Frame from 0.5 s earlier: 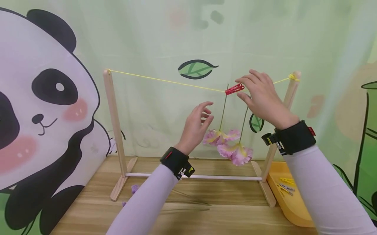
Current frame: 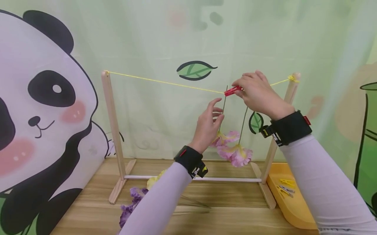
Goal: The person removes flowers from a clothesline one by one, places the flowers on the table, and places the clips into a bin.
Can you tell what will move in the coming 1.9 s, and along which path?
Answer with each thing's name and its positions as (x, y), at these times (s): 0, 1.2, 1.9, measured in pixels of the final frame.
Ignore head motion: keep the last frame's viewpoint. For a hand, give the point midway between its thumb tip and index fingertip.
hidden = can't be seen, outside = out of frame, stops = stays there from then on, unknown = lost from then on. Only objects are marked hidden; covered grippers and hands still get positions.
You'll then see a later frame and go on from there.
red clothespin: (233, 91) (236, 83) (236, 82)
pink artificial flower: (224, 137) (216, 141) (191, 151)
left hand: (218, 108) (210, 108) (195, 119)
right hand: (229, 92) (235, 86) (231, 86)

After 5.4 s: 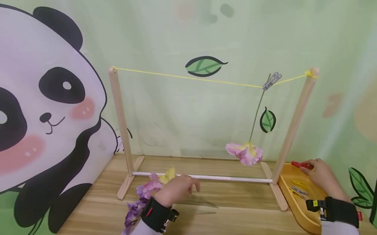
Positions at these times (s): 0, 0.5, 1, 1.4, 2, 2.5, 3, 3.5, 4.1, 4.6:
red clothespin: (302, 165) (300, 177) (298, 194) stops
pink artificial flower: (246, 151) (246, 151) (246, 151) (246, 151) (246, 151) (246, 151) (246, 151) (246, 151) (243, 153) (238, 154)
left hand: (190, 184) (193, 192) (195, 190) (198, 184) (210, 166) (216, 153) (230, 125) (243, 113) (253, 107) (251, 105)

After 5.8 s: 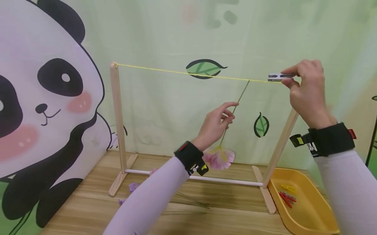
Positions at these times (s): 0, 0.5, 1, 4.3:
gray clothespin: hidden (285, 94) (290, 110) (289, 195)
pink artificial flower: hidden (197, 168) (188, 181) (138, 175)

